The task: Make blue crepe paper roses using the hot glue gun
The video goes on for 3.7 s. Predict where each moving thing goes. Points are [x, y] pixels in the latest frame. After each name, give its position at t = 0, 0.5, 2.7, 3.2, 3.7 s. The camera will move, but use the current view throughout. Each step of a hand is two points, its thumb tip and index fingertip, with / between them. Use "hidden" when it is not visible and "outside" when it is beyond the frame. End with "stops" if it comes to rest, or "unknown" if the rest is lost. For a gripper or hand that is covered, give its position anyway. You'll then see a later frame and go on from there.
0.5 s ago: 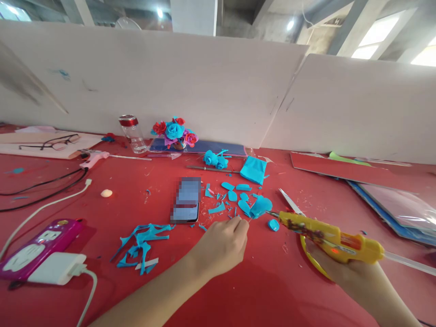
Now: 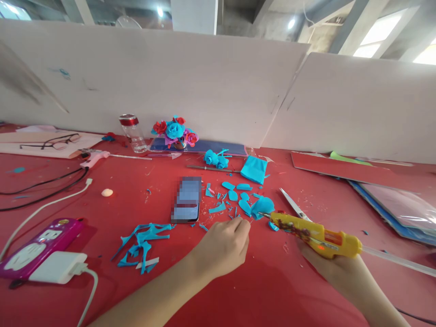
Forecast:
yellow hot glue gun: hidden [318, 242] hidden [326, 236] [327, 242]
left hand: [242, 231]/[243, 240] [240, 231]/[242, 239] [234, 235]/[244, 235] [235, 232]/[245, 230] [234, 232]/[244, 231]

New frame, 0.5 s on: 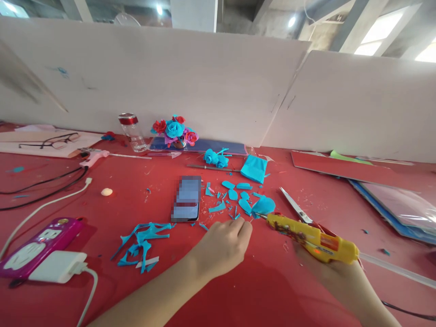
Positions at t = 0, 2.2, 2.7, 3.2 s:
yellow hot glue gun: [319, 241] hidden [326, 235] [328, 241]
left hand: [240, 231]/[242, 239] [234, 234]/[244, 234] [235, 231]/[245, 229] [234, 231]/[244, 230]

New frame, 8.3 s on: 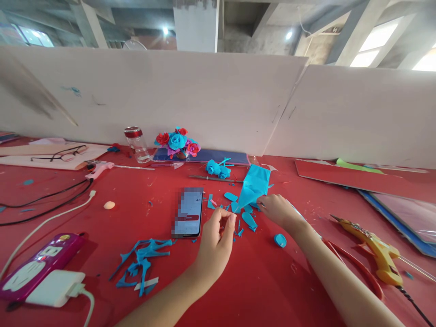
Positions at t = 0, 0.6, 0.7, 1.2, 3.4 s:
yellow hot glue gun: [376, 247] [376, 247] [376, 247] [376, 247] [364, 284]
blue paper rose on wire stem: [247, 193] [247, 193] [247, 193] [247, 193] [270, 227]
blue crepe paper petal: hidden [263, 210] [267, 211] [266, 219] [263, 271]
left hand: [234, 216]/[235, 226] [233, 215]/[234, 225] [232, 214]/[233, 224] [233, 215]/[235, 226] [239, 240]/[249, 241]
right hand: [262, 203]/[262, 209] [264, 197]/[264, 206] [265, 193]/[263, 197] [268, 221]/[271, 233] [317, 276]/[316, 259]

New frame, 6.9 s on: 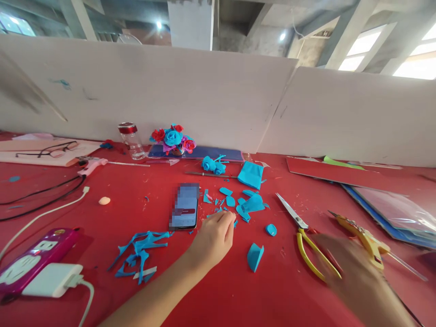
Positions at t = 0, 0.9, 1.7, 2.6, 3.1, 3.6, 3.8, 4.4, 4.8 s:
blue paper rose on wire stem: [253, 204] [256, 208] [255, 211] [256, 211] [258, 216] stops
blue crepe paper petal: [255, 257] [266, 223] [260, 211] [260, 209] [261, 216] stops
left hand: [230, 219]/[234, 230] [232, 224]/[238, 225] [230, 225]/[239, 226] [232, 227]/[240, 221] [236, 228]/[242, 225] stops
right hand: [306, 263]/[293, 248] [274, 223]/[267, 215] [263, 217]/[260, 214] [264, 217]/[253, 216] [261, 219]/[251, 214] [263, 221]/[252, 207] [263, 222]/[254, 213] [260, 222]/[254, 217] [261, 220]/[253, 220]

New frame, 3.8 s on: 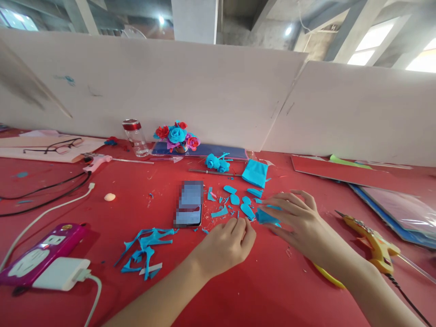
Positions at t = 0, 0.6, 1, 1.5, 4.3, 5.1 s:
yellow hot glue gun: [373, 241] [373, 241] [373, 241] [373, 241] [331, 243] [330, 243]
left hand: [241, 228]/[248, 224] [241, 228]/[247, 225] [241, 228]/[246, 226] [240, 227]/[248, 226] [253, 224]/[251, 235] [255, 226]/[252, 237]
right hand: [269, 221]/[260, 212] [266, 221]/[260, 216] [267, 219]/[258, 219] [282, 215]/[272, 207] [302, 246]/[308, 257] [305, 250]/[314, 256]

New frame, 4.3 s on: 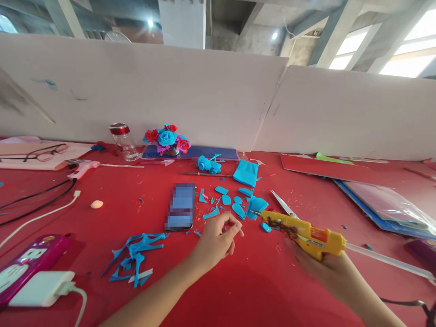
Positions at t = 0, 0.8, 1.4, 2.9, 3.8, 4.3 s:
blue paper rose on wire stem: [256, 207] [258, 209] [258, 206] [253, 202] stops
left hand: [242, 223]/[240, 234] [244, 225]/[241, 236] [243, 224]/[241, 235] [241, 222]/[239, 233] [241, 221]/[240, 233] [241, 220]/[235, 225]
right hand: [289, 241]/[294, 251] [292, 245]/[300, 250] [293, 244]/[300, 252] [292, 243]/[303, 253] [287, 243]/[295, 249] [284, 239]/[289, 237]

